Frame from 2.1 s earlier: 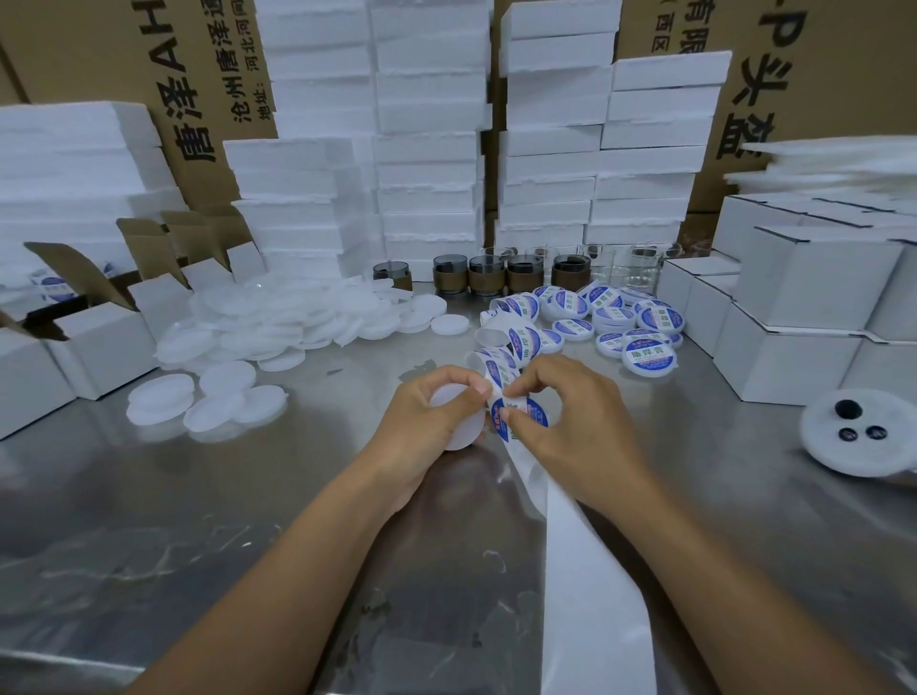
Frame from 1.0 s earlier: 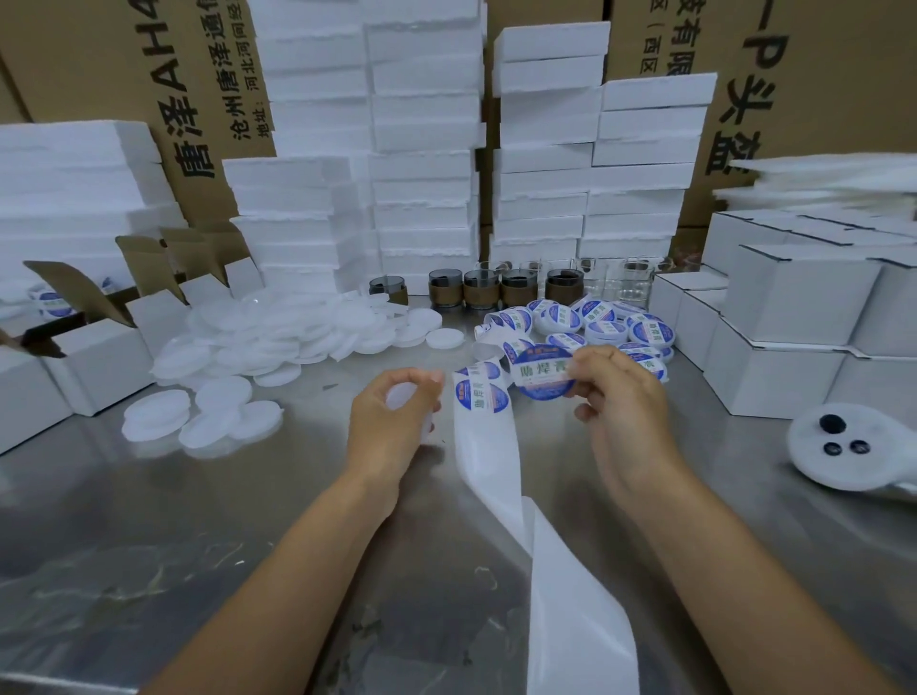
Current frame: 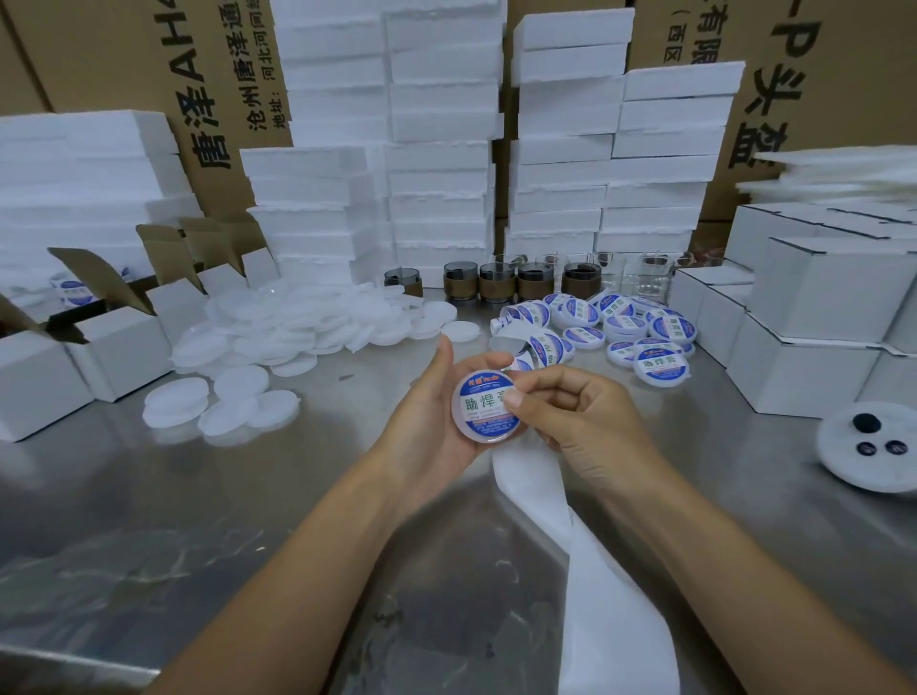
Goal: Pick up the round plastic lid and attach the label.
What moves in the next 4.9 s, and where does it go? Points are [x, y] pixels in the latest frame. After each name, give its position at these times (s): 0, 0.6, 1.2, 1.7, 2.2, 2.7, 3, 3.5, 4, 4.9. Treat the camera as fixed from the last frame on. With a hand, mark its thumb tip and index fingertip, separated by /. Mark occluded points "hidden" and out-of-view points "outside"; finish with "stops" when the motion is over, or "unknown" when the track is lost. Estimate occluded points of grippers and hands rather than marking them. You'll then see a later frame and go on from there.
round white plastic lid: [487, 406] [493, 408] [495, 408] [499, 410] [503, 411] [499, 412] [494, 407] [508, 377] stops
round blue and white label: [489, 404] [493, 407] [495, 408] [499, 410] [503, 411] [499, 412] [494, 407] [508, 377] stops
left hand: [450, 335]/[511, 363] [506, 404]/[525, 368] [500, 430]/[527, 372] [520, 433]/[532, 370] [513, 403]/[539, 367] [498, 371]/[536, 367] [502, 374]/[529, 358] [502, 374]/[521, 363] [524, 401]/[520, 372] [508, 374]/[514, 367]
right hand: [499, 395]/[511, 392] [503, 394]/[514, 393] [505, 397]/[517, 394] [508, 402]/[520, 400] [522, 379]/[539, 381] [510, 378]/[542, 375] [507, 381]/[502, 397] [515, 374]/[515, 378] [525, 364]/[530, 366] [523, 367]/[525, 355]

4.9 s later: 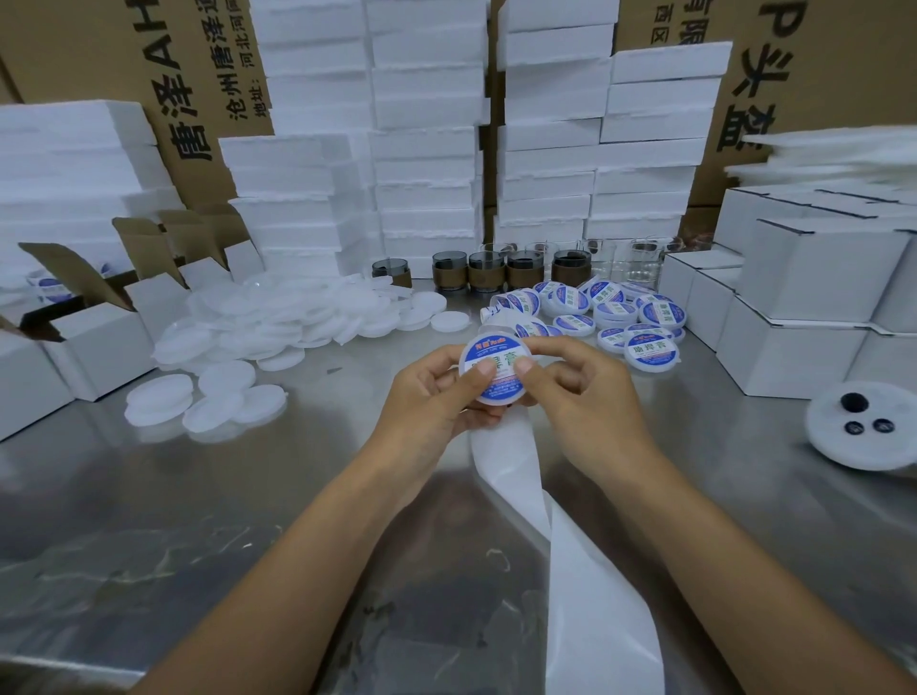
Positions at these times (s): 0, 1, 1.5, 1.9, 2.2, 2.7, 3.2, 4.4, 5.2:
round white plastic lid: [496, 368] [660, 346] [614, 371] stops
round white plastic lid: [259, 404] [259, 404] [259, 404] [259, 404] [268, 393] [291, 399] [474, 351] [446, 375] [456, 404]
round blue and white label: [496, 368] [661, 343] [614, 370] stops
left hand: [496, 362]/[502, 354] [445, 353]/[457, 348] [450, 353]/[462, 349] [324, 364]/[325, 355] [278, 393]/[271, 367] [303, 390]/[305, 377] [501, 367]/[475, 299] [459, 347]/[468, 334] [490, 369]/[503, 369]
right hand: [512, 354]/[513, 342] [663, 361]/[672, 335] [645, 341]/[636, 319] [570, 385]/[554, 378] [565, 390]/[549, 385] [565, 390]/[549, 383] [550, 342]/[539, 354] [517, 351]/[518, 358] [520, 379]/[521, 347]

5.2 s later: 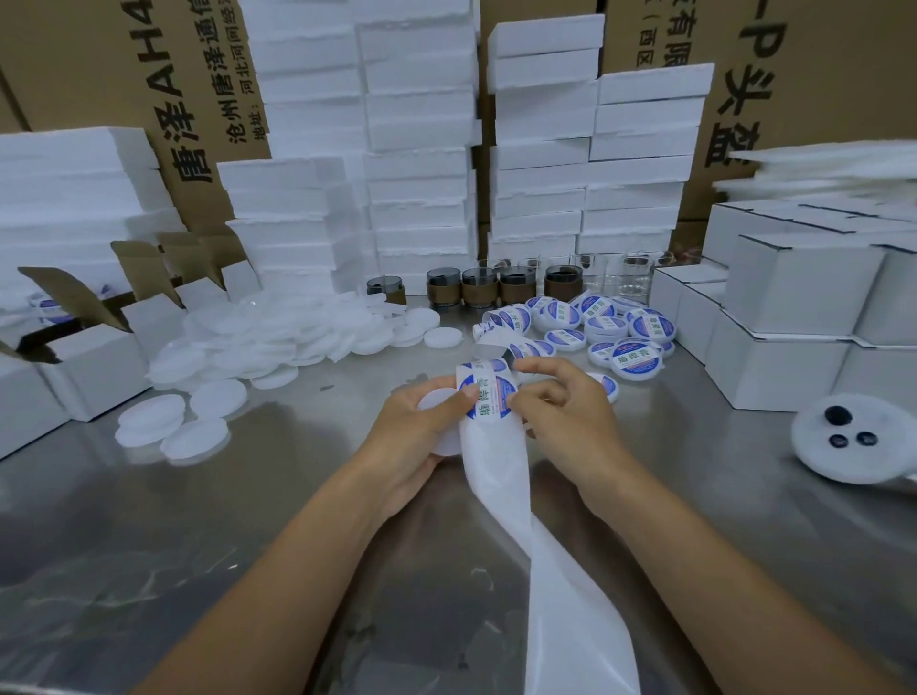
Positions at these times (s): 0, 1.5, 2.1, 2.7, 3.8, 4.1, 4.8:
round white plastic lid: [443, 421] [441, 416] [392, 378] [466, 407] [472, 414] [472, 414] [485, 410]
round blue and white label: [490, 397] [499, 407] [523, 361] [475, 396] [474, 414] [474, 414] [487, 409]
long white label backing strip: [527, 529] [522, 531] [515, 550] stops
left hand: [477, 385]/[491, 386] [470, 380]/[474, 387] [376, 324]/[392, 337] [432, 341]/[502, 372] [441, 344]/[508, 376] [445, 345]/[511, 376] [491, 399]/[518, 374]
right hand: [508, 396]/[508, 364] [511, 384]/[515, 392] [538, 370]/[538, 358] [478, 368]/[494, 387] [472, 406]/[487, 394] [474, 405]/[489, 396] [485, 393]/[500, 389]

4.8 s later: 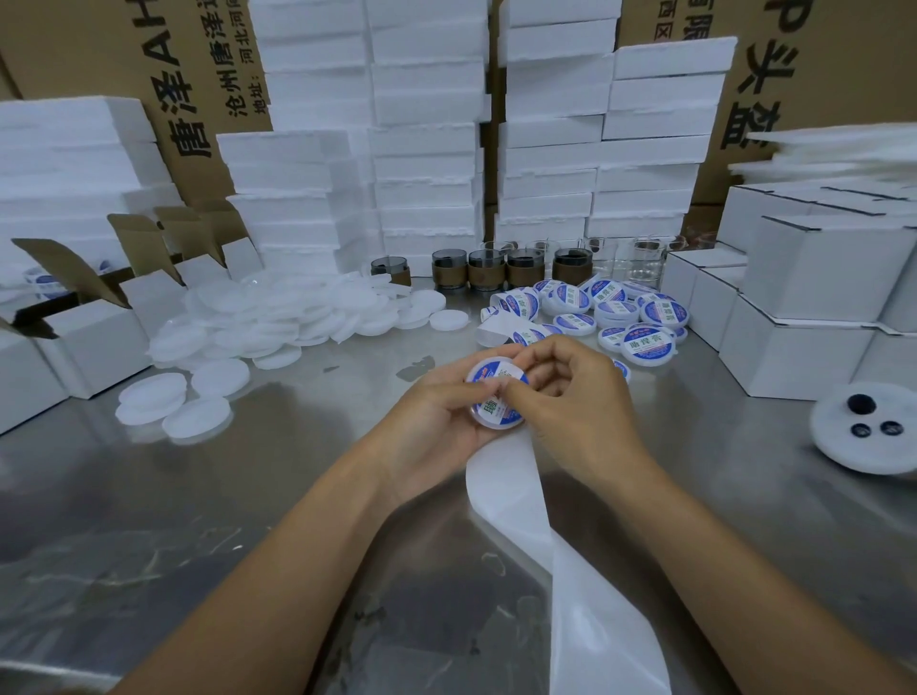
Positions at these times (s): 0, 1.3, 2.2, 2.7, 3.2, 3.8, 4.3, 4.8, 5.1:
round white plastic lid: [497, 393] [481, 390] [506, 376] [499, 365] [492, 352] [651, 363] [669, 373] stops
round white plastic lid: [196, 417] [196, 417] [196, 417] [196, 417] [196, 417] [196, 417] [196, 417] [214, 407] [223, 402]
round blue and white label: [497, 393] [481, 390] [506, 376] [499, 365] [492, 352] [651, 361] [669, 371] stops
left hand: [502, 382]/[529, 356] [487, 359]/[502, 346] [521, 385]/[514, 355] [510, 371]/[509, 347] [485, 353]/[495, 342] [456, 352]/[466, 352] [451, 357]/[459, 356] [244, 390]/[244, 377] [226, 404]/[239, 388]
right hand: [495, 376]/[512, 372] [487, 371]/[489, 391] [502, 353]/[504, 367] [510, 351]/[507, 362] [509, 352]/[496, 330] [660, 350]/[660, 350] [654, 369]/[664, 351] [608, 375]/[600, 355] [604, 369]/[594, 352]

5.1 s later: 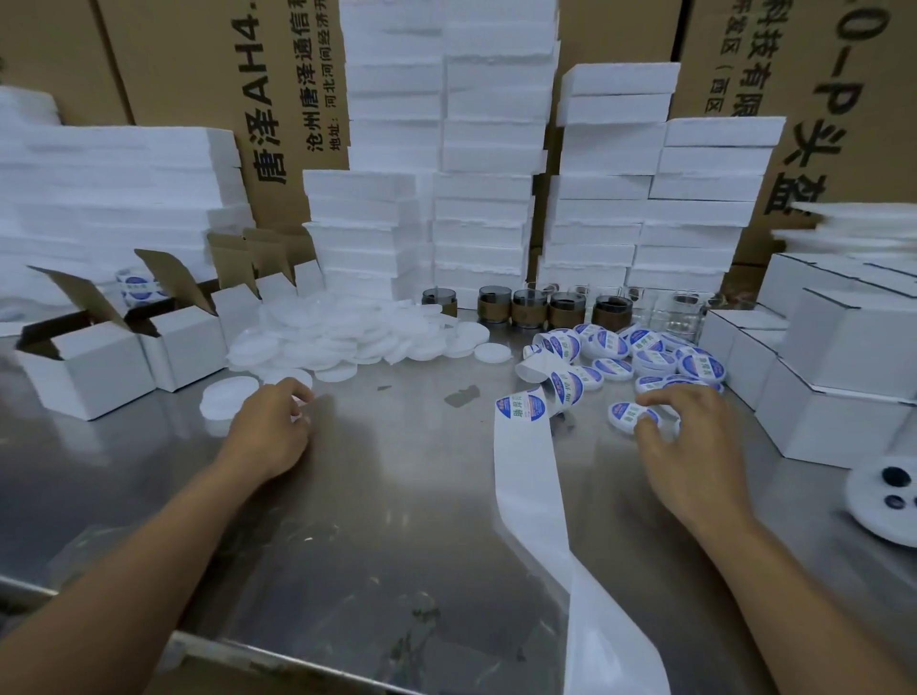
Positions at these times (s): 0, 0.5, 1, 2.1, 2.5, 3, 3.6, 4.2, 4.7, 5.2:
round white plastic lid: [297, 408] [489, 382] [534, 398] [482, 396] [510, 435] [508, 434] [509, 432] [505, 431] [485, 418] [499, 397]
round blue and white label: [520, 407] [520, 407] hidden [561, 404] [558, 404] [554, 423] [556, 423] [552, 432] [604, 371] [578, 367]
long white label backing strip: [562, 559] [562, 559] [562, 559] [595, 571] [592, 572] [569, 568] [570, 569] [571, 566] [579, 571] [579, 571]
left hand: [295, 410]/[306, 397] [473, 361]/[475, 338] [510, 366]/[522, 358] [474, 360]/[489, 355] [531, 393]/[549, 411] [539, 420]/[551, 405] [542, 413]/[551, 408] [534, 401]/[536, 409] [514, 382]/[511, 397] [482, 332]/[514, 357]
right hand: [645, 416]/[636, 399] [584, 411]/[572, 396] [558, 393]/[555, 386] [581, 395]/[568, 400] [564, 400]/[577, 381] [559, 409]/[561, 381] [558, 411]/[561, 389] [565, 415]/[570, 420] [621, 371]/[618, 372] [606, 369]/[598, 367]

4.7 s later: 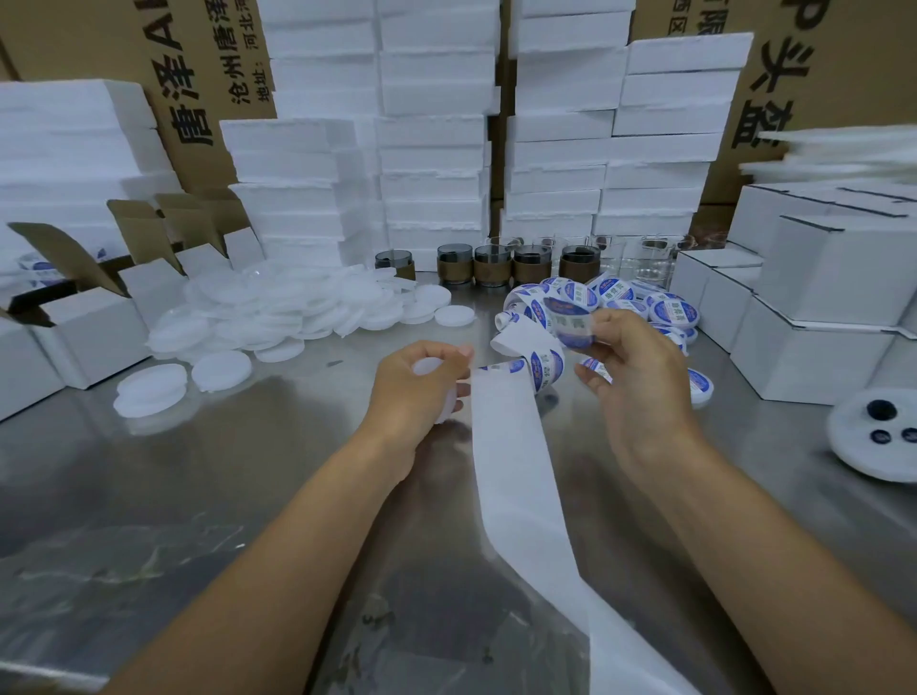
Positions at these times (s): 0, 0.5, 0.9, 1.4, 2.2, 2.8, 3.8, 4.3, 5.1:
round white plastic lid: [437, 387] [447, 362] [471, 374] [472, 375] [478, 376] [480, 378] [492, 380] [496, 376] [505, 362]
round blue and white label: [569, 322] [537, 318] [489, 354] [477, 366] [478, 373] [480, 376] [492, 380] [496, 376] [505, 362]
left hand: [473, 344]/[470, 361] [428, 289]/[468, 315] [439, 296]/[502, 325] [439, 301]/[499, 330] [504, 354]/[510, 324] [505, 355]/[512, 326] [505, 344]/[526, 319] [498, 336]/[532, 320] [500, 334]/[519, 338]
right hand: [589, 322]/[585, 322] [570, 318]/[561, 317] [495, 365]/[505, 352] [487, 369]/[490, 368] [491, 367]/[497, 371] [490, 371]/[498, 376] [501, 361]/[516, 370] [512, 345]/[514, 370] [516, 344]/[524, 353]

